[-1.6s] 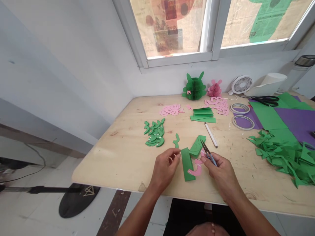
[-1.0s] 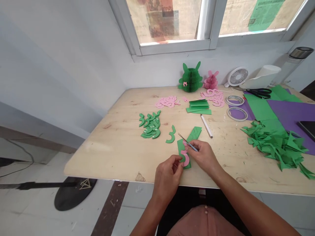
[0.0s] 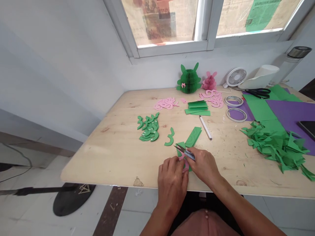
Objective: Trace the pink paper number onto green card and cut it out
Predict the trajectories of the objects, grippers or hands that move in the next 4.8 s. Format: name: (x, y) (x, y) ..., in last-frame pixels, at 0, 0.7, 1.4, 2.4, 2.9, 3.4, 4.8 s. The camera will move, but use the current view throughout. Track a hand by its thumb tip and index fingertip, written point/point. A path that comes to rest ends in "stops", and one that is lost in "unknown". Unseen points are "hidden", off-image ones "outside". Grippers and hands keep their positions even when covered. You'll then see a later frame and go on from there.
pink paper number 3 template: (185, 162) (185, 160) (183, 162) (192, 166) (196, 163) (198, 162) (202, 160)
green card rectangle: (184, 157) (184, 157) (184, 158) (192, 164) (196, 162) (198, 163) (203, 162)
blue-handled thread snips: (186, 153) (188, 150) (182, 148) (199, 153) (205, 152) (208, 149) (212, 147)
left hand: (183, 170)/(186, 162) (183, 172)/(185, 160) (181, 173)/(184, 160) (193, 162)/(190, 166) (197, 160)/(194, 163) (198, 159)/(194, 165) (197, 157)/(197, 164)
right hand: (187, 155)/(186, 154) (186, 152)/(185, 157) (180, 151)/(185, 159) (190, 158)/(197, 165) (195, 155)/(200, 161) (197, 153)/(199, 158) (201, 153)/(204, 156)

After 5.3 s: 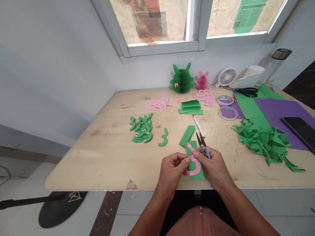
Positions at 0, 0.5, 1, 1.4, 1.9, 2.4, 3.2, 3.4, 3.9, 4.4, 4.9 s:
pink paper number 3 template: (195, 159) (196, 160) (195, 160) (194, 157) (195, 153) (195, 150) (196, 145) stops
green card rectangle: (195, 161) (196, 162) (195, 161) (195, 159) (196, 155) (196, 151) (197, 146) stops
blue-handled thread snips: (204, 147) (204, 146) (203, 147) (203, 144) (204, 142) (203, 139) (205, 135) (205, 134) (204, 135) (207, 135) (208, 135)
left hand: (194, 158)/(191, 163) (194, 158)/(192, 163) (193, 155)/(191, 162) (193, 151)/(191, 160) (194, 148)/(191, 156) (194, 144)/(190, 153) (197, 140)/(192, 150) (197, 139)/(193, 149) (196, 140)/(191, 150) (197, 141)/(193, 150) (197, 141)/(193, 151)
right hand: (193, 151)/(197, 156) (193, 152)/(198, 157) (192, 151)/(196, 156) (192, 149)/(197, 155) (193, 146)/(196, 151) (193, 142)/(196, 149) (194, 138)/(197, 145) stops

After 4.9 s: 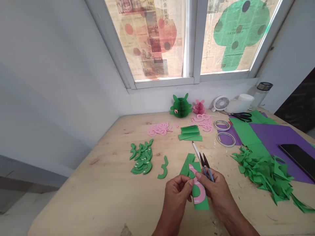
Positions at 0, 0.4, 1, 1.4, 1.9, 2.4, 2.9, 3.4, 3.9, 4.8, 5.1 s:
pink paper number 3 template: (198, 183) (199, 182) (201, 180) (202, 180) (203, 178) (202, 179) stops
left hand: (197, 179)/(194, 189) (198, 177)/(195, 189) (196, 177)/(196, 186) (197, 183)/(199, 192) (200, 191)/(200, 198) (200, 193)/(199, 199) (202, 197)/(200, 202) (201, 196)/(198, 201) (201, 196)/(199, 202) stops
right hand: (195, 173)/(199, 178) (197, 173)/(200, 179) (198, 173)/(199, 176) (200, 173)/(202, 176) (201, 173)/(203, 176) (200, 173)/(204, 178) (200, 173)/(204, 178) (200, 174)/(205, 180) (200, 174)/(205, 179) (200, 175)/(208, 182) (200, 175)/(208, 183)

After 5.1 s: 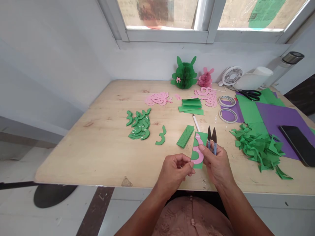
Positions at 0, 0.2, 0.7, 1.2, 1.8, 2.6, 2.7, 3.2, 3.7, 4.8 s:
pink paper number 3 template: (199, 150) (199, 150) (198, 149) (198, 150) (198, 151) (196, 151) (196, 152) (195, 151) (192, 155) (181, 159)
green card rectangle: (199, 151) (199, 151) (198, 151) (198, 151) (198, 151) (197, 151) (197, 152) (196, 152) (193, 156) (182, 161)
blue-handled thread snips: (212, 142) (212, 142) (212, 141) (212, 142) (211, 143) (211, 143) (210, 144) (208, 144) (205, 146) (221, 146)
left hand: (195, 164)/(193, 167) (196, 163)/(193, 167) (195, 165)/(193, 166) (196, 163)/(195, 167) (195, 163)/(194, 166) (194, 162)/(193, 167) (194, 162)/(193, 167) (193, 163)/(191, 167) (190, 153)/(190, 159) (182, 157)/(180, 163)
right hand: (199, 146)/(206, 153) (199, 146)/(206, 153) (199, 145)/(206, 152) (199, 146)/(203, 150) (198, 146)/(203, 150) (197, 148)/(203, 154) (197, 148)/(204, 155) (196, 149)/(203, 156) (192, 151)/(196, 156) (219, 149)/(222, 146)

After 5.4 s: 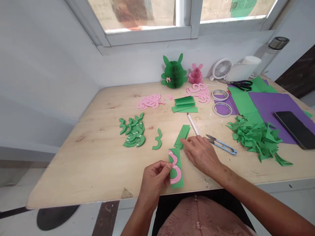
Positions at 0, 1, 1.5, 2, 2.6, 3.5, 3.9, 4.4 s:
pink paper number 3 template: (175, 167) (170, 168) (175, 168) (179, 167) (184, 166) (184, 159) (183, 158) (182, 158)
green card rectangle: (176, 168) (171, 169) (176, 170) (179, 169) (184, 167) (185, 160) (184, 160) (183, 159)
folded green card strip: (182, 136) (175, 126) stops
left hand: (174, 163)/(173, 171) (171, 165)/(169, 173) (174, 164)/(171, 172) (172, 164)/(174, 174) (182, 163)/(180, 170) (181, 158)/(184, 163) (175, 161)/(178, 159) (176, 172)/(183, 165)

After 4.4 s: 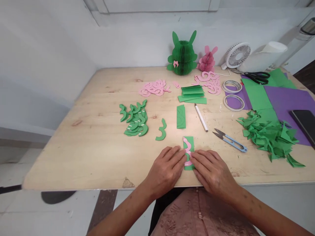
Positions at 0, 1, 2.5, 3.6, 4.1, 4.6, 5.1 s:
left hand: (182, 166)/(190, 159) (179, 167)/(186, 163) (176, 167)/(186, 164) (178, 168)/(184, 166) (178, 167)/(185, 166) stops
right hand: (195, 169)/(188, 162) (195, 169)/(187, 162) (197, 170)/(189, 165) (191, 158)/(185, 150) stops

